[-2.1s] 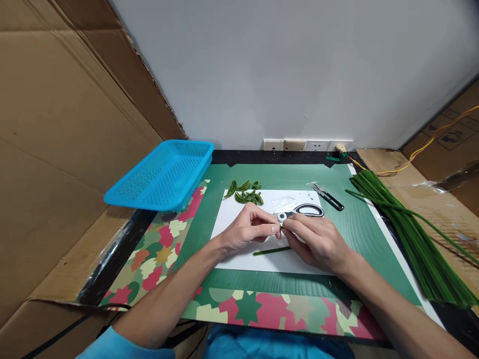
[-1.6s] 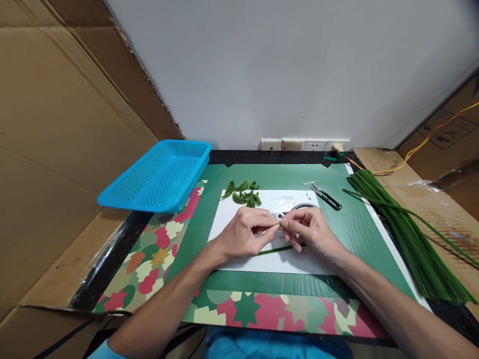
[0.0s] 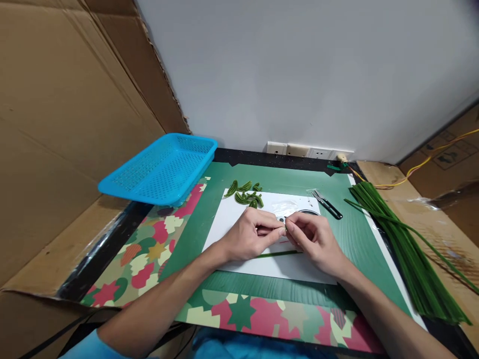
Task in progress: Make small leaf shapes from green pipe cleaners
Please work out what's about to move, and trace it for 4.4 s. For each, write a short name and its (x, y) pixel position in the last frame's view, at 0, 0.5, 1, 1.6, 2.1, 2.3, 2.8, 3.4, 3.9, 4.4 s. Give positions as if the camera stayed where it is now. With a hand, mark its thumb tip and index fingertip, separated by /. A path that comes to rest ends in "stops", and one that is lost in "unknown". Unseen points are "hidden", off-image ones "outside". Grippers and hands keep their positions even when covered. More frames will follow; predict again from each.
left hand: (286, 232)/(277, 247) (282, 229)/(283, 238) (284, 227)/(280, 240) (291, 230)/(290, 241) (288, 225)/(289, 236) (285, 218)/(287, 223) (288, 224)/(293, 220) (289, 222)/(289, 232) (294, 223)/(286, 237) (285, 226)/(285, 237)
right hand: (286, 223)/(290, 239) (285, 221)/(292, 233) (289, 229)/(283, 234) (290, 229)/(291, 242) (288, 223)/(295, 238) (289, 223)/(288, 222) (295, 223)/(293, 221) (291, 224)/(292, 234) (293, 227)/(292, 237) (289, 222)/(293, 240)

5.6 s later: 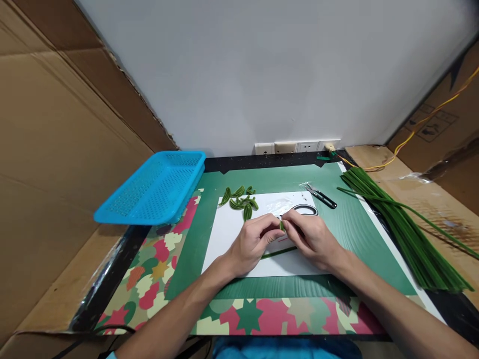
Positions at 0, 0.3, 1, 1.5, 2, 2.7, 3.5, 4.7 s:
left hand: (285, 231)/(281, 238) (287, 232)/(282, 241) (288, 226)/(287, 230) (290, 227)/(284, 234) (285, 223)/(283, 235) (288, 227)/(283, 249) (286, 220)/(281, 227) (283, 221)/(278, 227)
right hand: (285, 225)/(285, 233) (286, 227)/(286, 236) (292, 223)/(285, 222) (293, 219)/(283, 218) (292, 220)/(288, 227) (293, 222)/(289, 230) (291, 220)/(286, 225) (290, 222)/(287, 226)

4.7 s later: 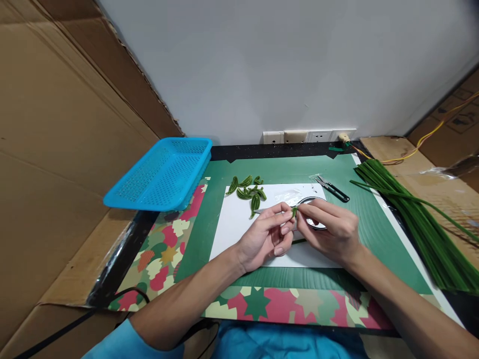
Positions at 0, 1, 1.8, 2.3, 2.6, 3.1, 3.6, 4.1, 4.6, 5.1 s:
left hand: (294, 211)/(288, 217) (298, 211)/(291, 224) (295, 212)/(294, 223) (294, 209)/(295, 222) (285, 202)/(291, 216) (297, 213)/(291, 208) (293, 214)/(290, 209) (294, 215)/(291, 208) (295, 216)/(293, 213) (294, 216)/(291, 219)
right hand: (300, 213)/(297, 217) (300, 211)/(298, 215) (301, 209)/(293, 211) (297, 211)/(290, 207) (298, 209)/(296, 212) (298, 213)/(294, 218) (299, 213)/(291, 217) (299, 212)/(291, 217) (301, 210)/(298, 211) (296, 211)/(296, 216)

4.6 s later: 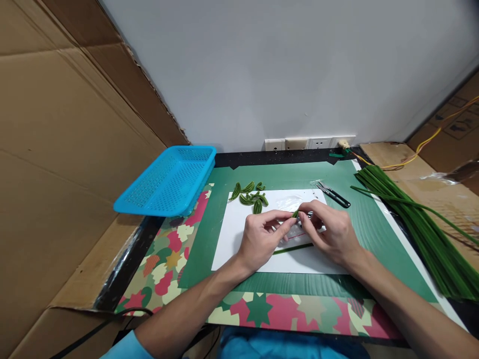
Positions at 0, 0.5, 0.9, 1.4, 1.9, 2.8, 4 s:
small green pipe cleaner leaf: (296, 214) (293, 215) (291, 218) (288, 219) (289, 216) (286, 209) (243, 184)
short green pipe cleaner piece: (295, 247) (295, 247) (295, 247) (295, 247) (295, 247) (295, 247) (281, 238)
left hand: (297, 221)/(295, 218) (296, 221)/(293, 224) (296, 223)/(291, 236) (291, 225)/(285, 239) (293, 220)/(287, 232) (291, 213)/(289, 209) (240, 185)/(251, 183)
right hand: (303, 215)/(299, 216) (298, 216)/(298, 221) (297, 219)/(296, 229) (293, 221)/(292, 231) (295, 218)/(295, 224) (299, 216)/(291, 202) (285, 238)/(288, 242)

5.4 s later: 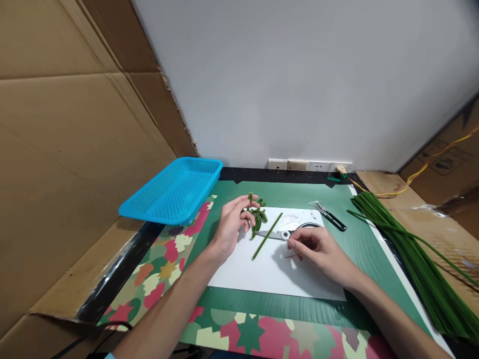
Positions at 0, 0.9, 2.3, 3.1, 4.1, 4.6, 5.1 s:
long green pipe cleaner: (414, 237) (412, 236) (284, 234) (287, 242) (296, 212) (311, 208) (311, 209)
left hand: (253, 200)/(258, 200) (254, 196)/(257, 200) (250, 193)/(255, 190) (274, 210)/(277, 227) (285, 226)/(297, 230) (292, 238)/(293, 255) (297, 236)/(290, 245)
right hand: (288, 240)/(292, 255) (359, 217)/(363, 224) (289, 256)/(286, 261) (285, 253)/(281, 247) (281, 274)/(265, 242) (280, 269)/(273, 225) (283, 250)/(274, 225)

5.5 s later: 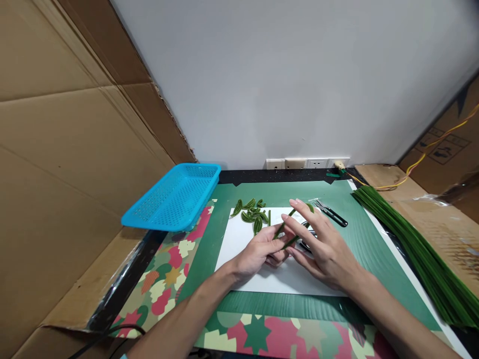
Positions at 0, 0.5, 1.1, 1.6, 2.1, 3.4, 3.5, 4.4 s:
long green pipe cleaner: (311, 207) (314, 204) (319, 211) (321, 226) (319, 228) (299, 242) (299, 242) (296, 253)
left hand: (292, 234)/(294, 237) (285, 220)/(288, 228) (288, 225)/(293, 234) (287, 225)/(290, 228) (277, 215)/(283, 216) (276, 213)/(276, 223) (275, 212)/(278, 218) (277, 214)/(278, 216)
right hand: (292, 245)/(283, 217) (301, 233)/(289, 219) (310, 223)/(307, 201) (315, 218)/(309, 214) (312, 220)/(304, 206) (302, 236)/(287, 212) (302, 237)/(286, 213) (298, 242)/(281, 222)

